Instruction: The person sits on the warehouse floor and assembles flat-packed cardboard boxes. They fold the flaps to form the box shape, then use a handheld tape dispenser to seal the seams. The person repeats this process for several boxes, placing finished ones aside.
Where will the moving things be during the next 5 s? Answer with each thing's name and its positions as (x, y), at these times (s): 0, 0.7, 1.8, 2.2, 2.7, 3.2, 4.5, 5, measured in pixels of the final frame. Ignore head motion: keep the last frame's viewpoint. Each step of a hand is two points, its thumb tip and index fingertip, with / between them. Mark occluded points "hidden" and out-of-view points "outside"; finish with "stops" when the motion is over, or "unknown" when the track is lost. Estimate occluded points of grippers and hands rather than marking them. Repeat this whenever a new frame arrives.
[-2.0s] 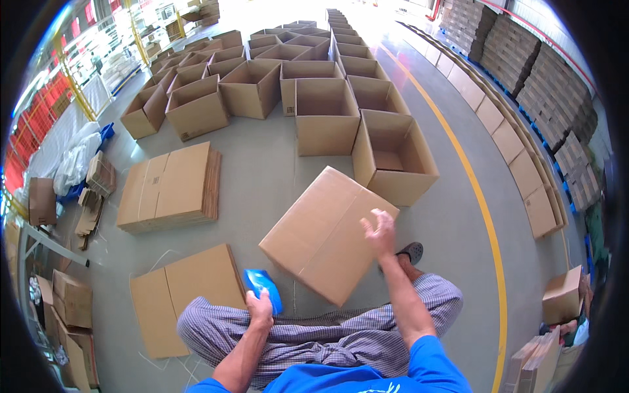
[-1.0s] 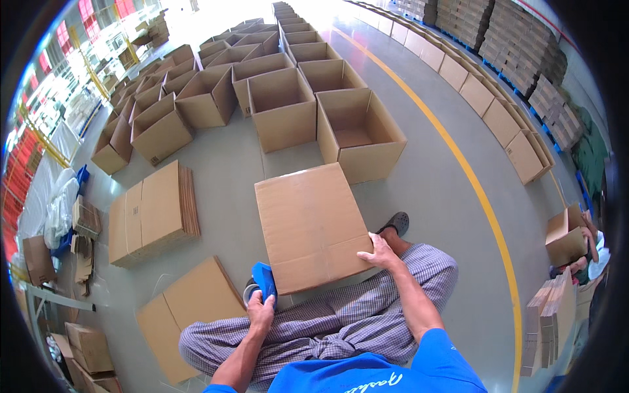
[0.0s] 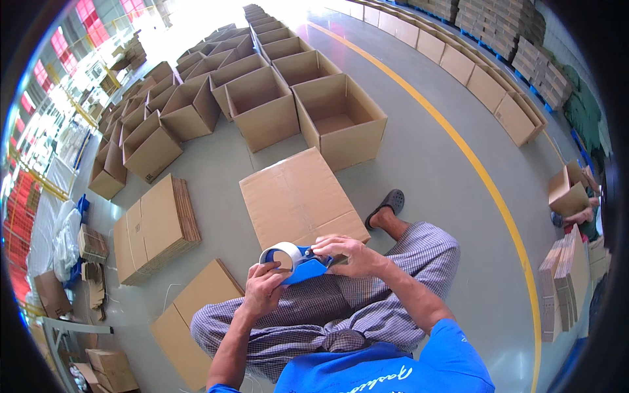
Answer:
blue tape dispenser: (294, 264) (267, 289) (281, 288) (279, 289) (245, 298) (234, 296) (283, 224) (283, 224)
left hand: (285, 287)/(290, 276) (262, 291)/(251, 290) (284, 288)/(266, 289) (278, 293)/(262, 291) (252, 295)/(235, 298) (262, 292)/(246, 290) (290, 272)/(285, 258) (277, 275)/(268, 268)
right hand: (328, 273)/(318, 242) (380, 233)/(381, 237) (337, 259)/(332, 264) (334, 251)/(337, 259) (335, 251)/(337, 259) (330, 249)/(331, 258) (346, 248)/(343, 233) (362, 238)/(367, 237)

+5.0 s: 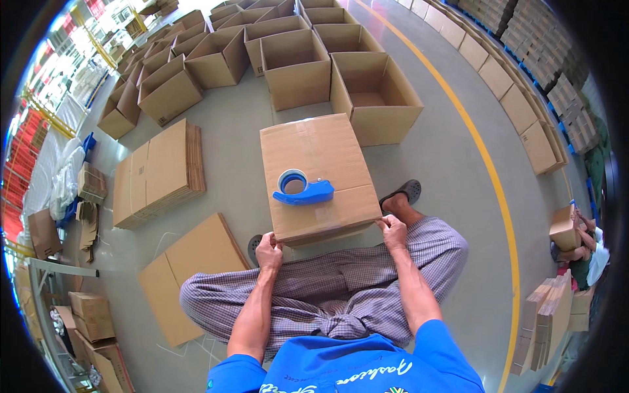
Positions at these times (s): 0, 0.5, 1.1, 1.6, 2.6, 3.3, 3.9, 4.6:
closed brown cardboard box: (318, 177) (318, 177) (318, 177) (318, 177) (318, 177) (321, 172) (276, 178) (303, 202)
blue tape dispenser: (302, 190) (302, 190) (302, 190) (302, 190) (302, 190) (257, 233) (206, 235) (201, 216)
left hand: (282, 241)/(275, 232) (310, 244)/(283, 237) (292, 247)/(291, 242) (290, 252)/(286, 241) (307, 233)/(305, 217) (272, 242)/(261, 237) (222, 230)/(214, 230) (216, 212)/(209, 217)
right hand: (377, 221)/(382, 220) (349, 236)/(355, 230) (318, 244)/(318, 239) (350, 233)/(353, 232) (366, 209)/(380, 197) (370, 209)/(381, 204) (322, 193)/(332, 180) (329, 284)/(332, 288)

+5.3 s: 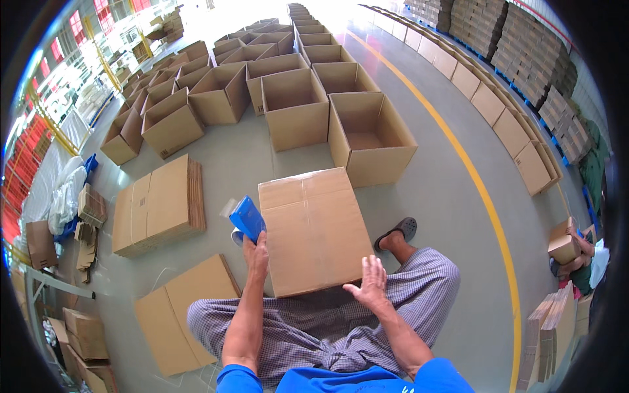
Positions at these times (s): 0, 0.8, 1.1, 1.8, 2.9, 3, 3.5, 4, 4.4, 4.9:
blue tape dispenser: (246, 221) (280, 265) (286, 269) (299, 305) (284, 291) (284, 291) (283, 292) (284, 292) (216, 291) (229, 288)
left hand: (263, 232)/(256, 225) (265, 280)/(271, 268) (273, 287)/(278, 273) (291, 312)/(277, 304) (285, 292)/(274, 284) (288, 290)/(275, 283) (289, 290)/(272, 287) (287, 293)/(271, 288) (219, 292)/(205, 287) (252, 284)/(246, 282)
right hand: (348, 284)/(364, 260) (320, 283)/(320, 259) (316, 289)/(320, 258) (332, 293)/(333, 295) (366, 264)/(366, 271) (365, 280)/(375, 278) (338, 278)/(333, 281) (335, 268)/(335, 277) stops

